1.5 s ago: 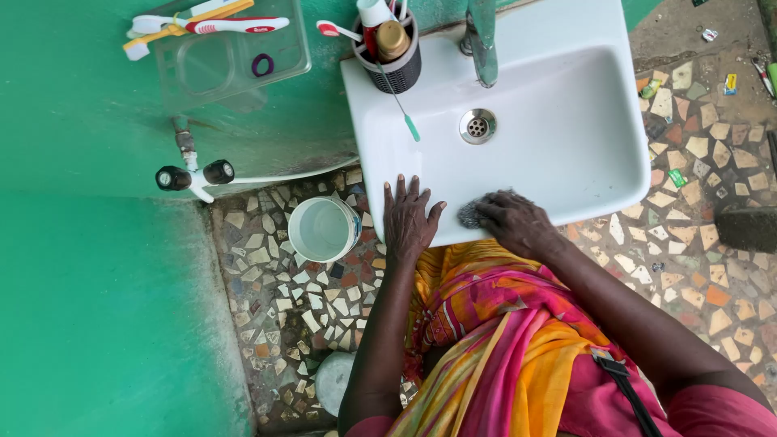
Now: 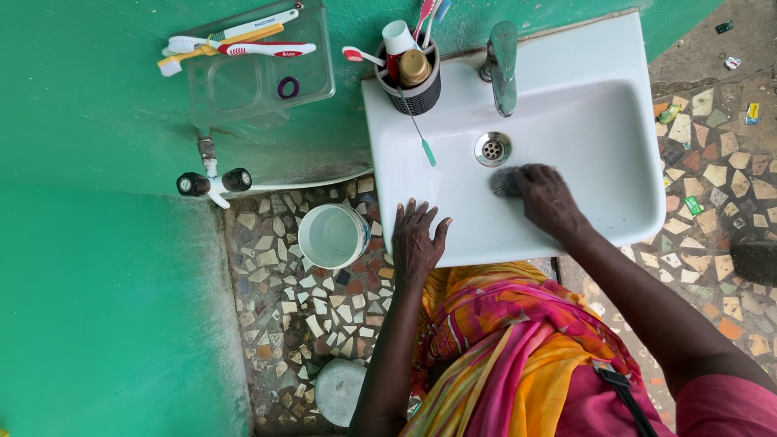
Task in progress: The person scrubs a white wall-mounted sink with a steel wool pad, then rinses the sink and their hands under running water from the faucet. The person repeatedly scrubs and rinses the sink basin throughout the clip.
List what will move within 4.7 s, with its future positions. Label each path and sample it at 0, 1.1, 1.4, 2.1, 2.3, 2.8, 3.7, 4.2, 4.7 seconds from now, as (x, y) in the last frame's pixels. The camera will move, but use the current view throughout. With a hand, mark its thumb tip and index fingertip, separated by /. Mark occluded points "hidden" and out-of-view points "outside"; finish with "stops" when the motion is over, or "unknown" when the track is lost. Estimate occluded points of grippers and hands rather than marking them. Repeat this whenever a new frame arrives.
steel wool pad: (510, 182) (609, 78) (556, 113) (418, 134) (443, 138) (460, 135) (400, 148) (427, 206) (568, 153)
left hand: (448, 220)/(434, 211) (452, 220)/(434, 213) (452, 220)/(434, 213) (443, 219)/(431, 210) (441, 217)/(430, 209) (440, 219)/(428, 207) (434, 224)/(407, 200) (436, 221)/(402, 196) (441, 228)/(419, 208)
right hand: (529, 186)/(513, 168) (590, 106)/(612, 92) (547, 126)/(566, 112) (413, 148)/(423, 131) (436, 139)/(451, 128) (453, 144)/(465, 133) (400, 171)/(400, 140) (435, 230)/(414, 211) (571, 184)/(560, 152)

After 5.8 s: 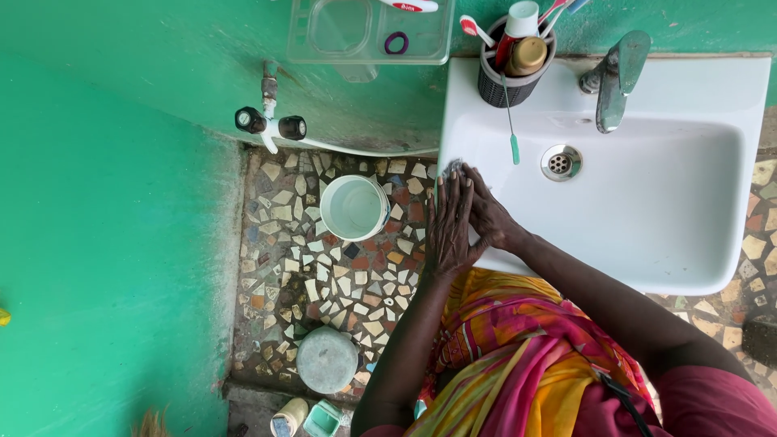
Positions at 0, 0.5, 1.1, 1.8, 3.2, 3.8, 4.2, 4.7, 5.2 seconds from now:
steel wool pad: (455, 174) (637, 195) (593, 255) (629, 209) (686, 73) (709, 76) (643, 85) (728, 130) (623, 157)
left hand: (497, 234)/(465, 181) (489, 220)/(472, 197) (488, 225)/(477, 207) (490, 231)/(482, 207) stops
right hand: (457, 210)/(453, 177) (639, 221)/(633, 189) (598, 268)/(598, 251) (643, 223)/(634, 207) (673, 100)/(680, 66) (694, 108)/(704, 70) (631, 122)/(643, 82) (712, 167)/(718, 129) (618, 188)/(612, 158)

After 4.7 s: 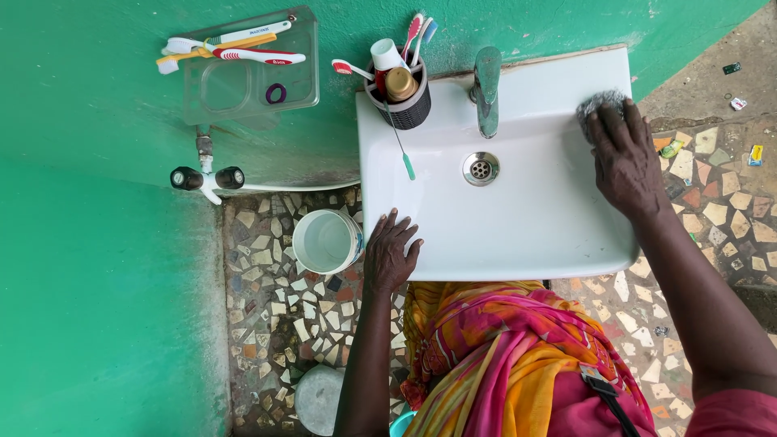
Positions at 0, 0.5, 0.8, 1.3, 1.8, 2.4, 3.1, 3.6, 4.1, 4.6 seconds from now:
steel wool pad: (601, 114) (531, 153) (569, 121) (539, 174) (621, 113) (546, 210) (517, 156) (353, 183) (342, 161) (476, 227)
left hand: (419, 239)/(415, 228) (420, 239)/(415, 227) (420, 240)/(416, 227) (420, 238)/(415, 226) (419, 239)/(414, 227) (412, 236)/(407, 225) (395, 230)/(374, 205) (380, 243)/(348, 212) (378, 243)/(346, 213) (412, 236)/(394, 216)
right hand: (598, 150)/(593, 115) (534, 181)/(522, 155) (571, 157)/(563, 130) (544, 200)/(533, 181) (612, 146)/(631, 105) (530, 243)/(533, 206) (498, 187)/(506, 149) (362, 218)/(351, 183) (350, 188)/(333, 160) (484, 252)/(475, 222)

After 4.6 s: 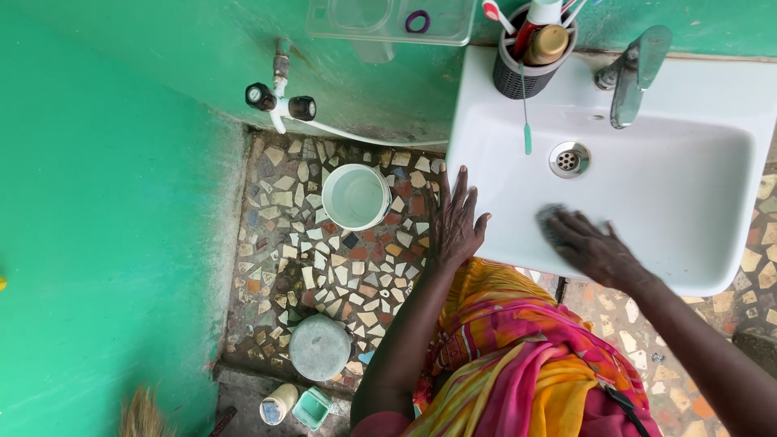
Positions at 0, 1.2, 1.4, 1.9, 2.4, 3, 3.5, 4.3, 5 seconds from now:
steel wool pad: (555, 222) (504, 136) (536, 140) (534, 215) (680, 240) (598, 195) (651, 167) (612, 189) (608, 195)
left hand: (489, 214)/(470, 189) (495, 211)/(484, 196) (495, 212)/(485, 199) (495, 210)/(486, 196) (495, 210)/(487, 198) (492, 208)/(490, 197) (491, 208)/(488, 197) (480, 206)/(488, 188) (480, 203)/(479, 173)
right hand: (558, 250)/(553, 217) (491, 175)/(497, 137) (528, 172)/(528, 137) (524, 244)/(524, 210) (668, 264)/(670, 236) (592, 222)/(593, 188) (641, 196)/(642, 161) (603, 222)/(604, 185) (599, 227)/(595, 193)

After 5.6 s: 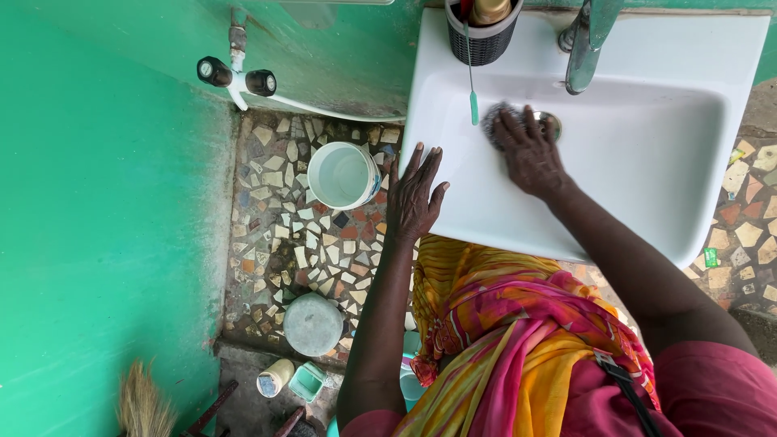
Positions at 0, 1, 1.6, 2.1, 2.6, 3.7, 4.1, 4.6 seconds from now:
steel wool pad: (501, 125) (671, 31) (720, 145) (710, 157) (585, 225) (560, 202) stops
left hand: (447, 183)/(438, 150) (444, 183)/(440, 148) (443, 181)/(442, 147) (444, 184)/(443, 151) (439, 188)/(437, 156) (452, 214)/(454, 191) (449, 219)/(452, 205) (455, 222)/(455, 195)
right hand: (509, 152)/(496, 122) (664, 59)/(672, 25) (687, 174)/(739, 143) (684, 179)/(740, 146) (566, 239)/(575, 220) (558, 224)/(550, 200) (550, 225)/(554, 198) (547, 224)/(553, 199)

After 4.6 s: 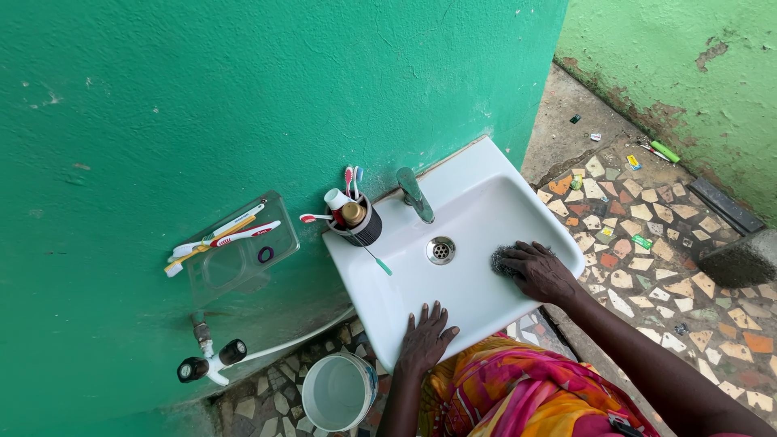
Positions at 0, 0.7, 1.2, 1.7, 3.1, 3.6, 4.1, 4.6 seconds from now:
steel wool pad: (505, 262) (506, 261) (509, 260) (509, 257) (508, 259) (466, 291) (475, 295) (494, 293)
left hand: (458, 328)/(443, 310) (444, 335)/(435, 339) (485, 389)/(502, 352) outside (452, 322)/(430, 299) (447, 317)/(433, 291) stops
right hand: (514, 278)/(501, 261) (517, 278)/(505, 259) (517, 280)/(505, 256) (520, 273)/(508, 254) (518, 276)/(505, 256) (472, 304)/(460, 285) (483, 310)/(468, 289) (502, 303)/(492, 288)

